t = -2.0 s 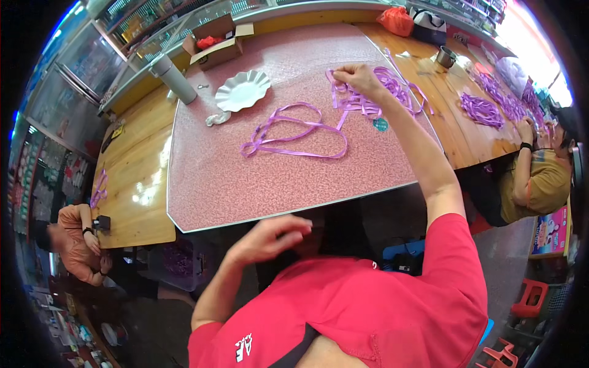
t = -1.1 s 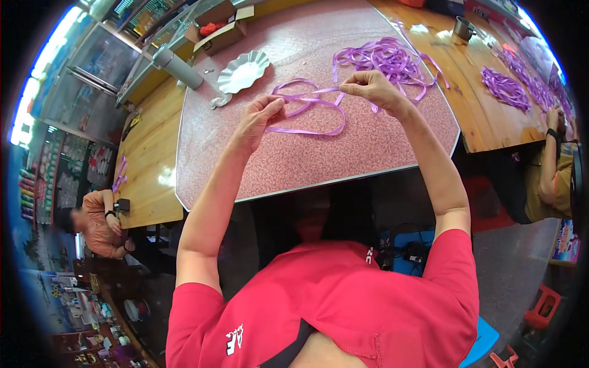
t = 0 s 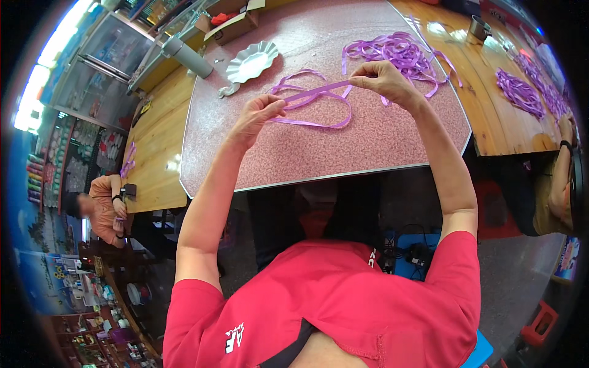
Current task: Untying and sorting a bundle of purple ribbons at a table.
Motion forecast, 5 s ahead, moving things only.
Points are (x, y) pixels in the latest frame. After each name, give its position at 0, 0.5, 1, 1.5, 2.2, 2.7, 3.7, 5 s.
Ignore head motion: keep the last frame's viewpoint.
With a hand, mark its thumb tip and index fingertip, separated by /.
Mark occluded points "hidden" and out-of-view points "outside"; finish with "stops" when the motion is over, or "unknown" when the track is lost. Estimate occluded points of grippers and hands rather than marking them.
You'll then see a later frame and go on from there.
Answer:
purple satin ribbon strand: (322, 89) (297, 86) (320, 87) (297, 77) (281, 78) (282, 90) (286, 87) (294, 86)
left hand: (283, 101)/(285, 103) (293, 83)/(294, 85) (266, 78)/(251, 69) (293, 81)/(294, 62) (275, 82)/(279, 73) (278, 94)/(276, 92) (284, 97)/(281, 94) (286, 88)/(291, 85)
right hand: (351, 81)/(353, 82) (296, 90)/(291, 82) (306, 72)/(307, 71) (293, 70)/(293, 73) (282, 78)/(284, 79) (285, 92)/(286, 89) (291, 88)/(296, 97) (297, 89)/(297, 85)

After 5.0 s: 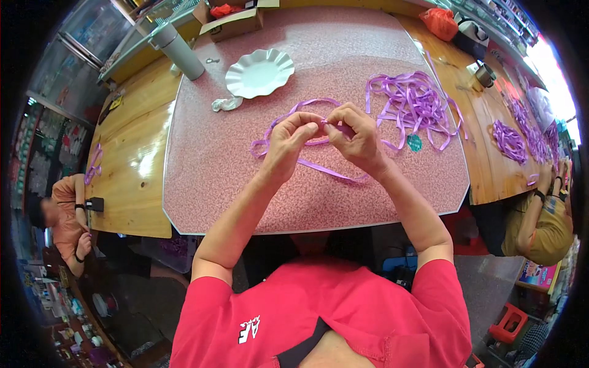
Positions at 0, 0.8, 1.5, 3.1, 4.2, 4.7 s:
left hand: (316, 122)/(320, 119) (319, 126)/(319, 125) (319, 130)/(319, 129) (318, 134)/(320, 121) (317, 131)/(316, 132) (319, 132)/(317, 133)

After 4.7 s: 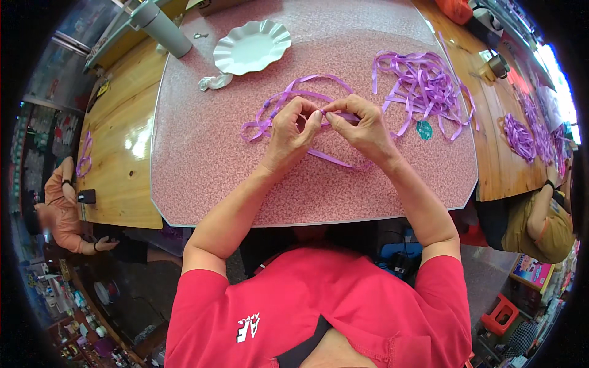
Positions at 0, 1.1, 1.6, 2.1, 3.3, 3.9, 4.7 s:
purple satin ribbon strand: (325, 114) (323, 113) (325, 112) (325, 114) (323, 124) (315, 127) (407, 109)
left hand: (319, 114)/(316, 114) (317, 113)/(317, 114) (319, 113)/(316, 114) (321, 117)/(315, 114) (323, 132)/(317, 126) (301, 126)/(302, 139) (339, 121)/(346, 123)
right hand: (330, 118)/(327, 111) (328, 116)/(326, 110) (331, 114)/(329, 109) (329, 114)/(327, 113) (324, 120)/(325, 126) (324, 130)/(327, 133) (507, 93)/(496, 85)

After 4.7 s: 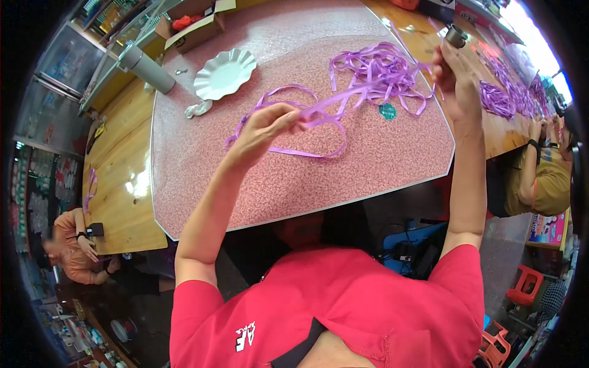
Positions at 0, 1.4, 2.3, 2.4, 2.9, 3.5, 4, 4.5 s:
purple satin ribbon strand: (354, 92) (279, 125) stops
left hand: (297, 117)/(308, 119) (271, 132)/(272, 134) (259, 125)/(261, 129) (259, 125)/(262, 129) (264, 126)/(271, 131) (279, 135)/(276, 116) (270, 132)/(266, 124) (274, 132)/(272, 124)
right hand: (446, 48)/(435, 46) (278, 140)/(272, 108) (276, 134)/(273, 120) (278, 133)/(275, 121) (281, 131)/(279, 122) (284, 121)/(284, 123) (283, 120)/(280, 120) (285, 129)/(285, 125)

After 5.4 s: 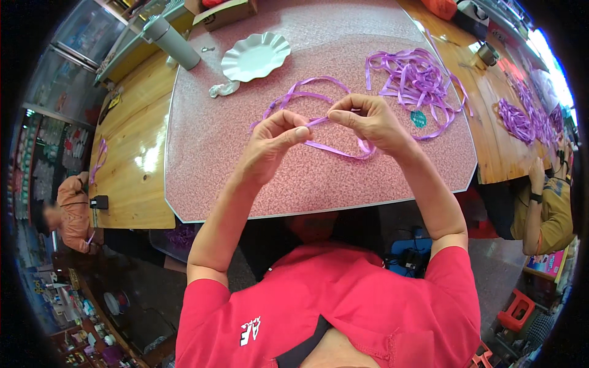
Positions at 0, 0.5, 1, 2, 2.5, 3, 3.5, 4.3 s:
purple satin ribbon strand: (320, 121) (329, 123) (332, 118) (328, 125) (326, 115) (323, 115) (325, 107) (333, 109)
left hand: (305, 131)/(305, 127) (318, 123)/(318, 118) (311, 126)/(307, 121) (322, 131)/(319, 123) (318, 120)/(319, 122) (314, 113)/(317, 111) (319, 109)/(321, 107) (330, 111)/(331, 111)
right hand: (332, 115)/(331, 114) (329, 111)/(328, 122) (346, 105)/(339, 106) (328, 117)/(327, 127) (328, 114)/(325, 113) (329, 119)/(328, 113) (331, 106)/(327, 104) (339, 106)/(334, 112)

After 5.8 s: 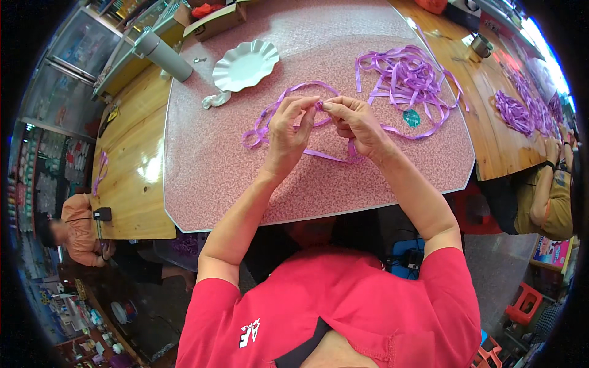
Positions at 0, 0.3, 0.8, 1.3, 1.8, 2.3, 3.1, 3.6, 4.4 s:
purple satin ribbon strand: (320, 107) (321, 107) (318, 110) (316, 110) (316, 111) (315, 116) (352, 143) (330, 123) (382, 157)
left hand: (315, 110)/(317, 100) (314, 113)/(309, 109) (314, 116)/(309, 112) (313, 117)/(308, 112) (312, 117)/(308, 113) (313, 121)/(308, 116) (318, 125)/(315, 117) (280, 128)/(278, 127) (375, 161)/(384, 143)
right hand: (327, 104)/(326, 107) (324, 110)/(321, 109) (322, 114)/(320, 113) (318, 113)/(317, 110) (319, 113)/(317, 109) (319, 116)/(317, 113) (319, 114)/(320, 119) (329, 108)/(327, 109) (389, 168)/(388, 162)

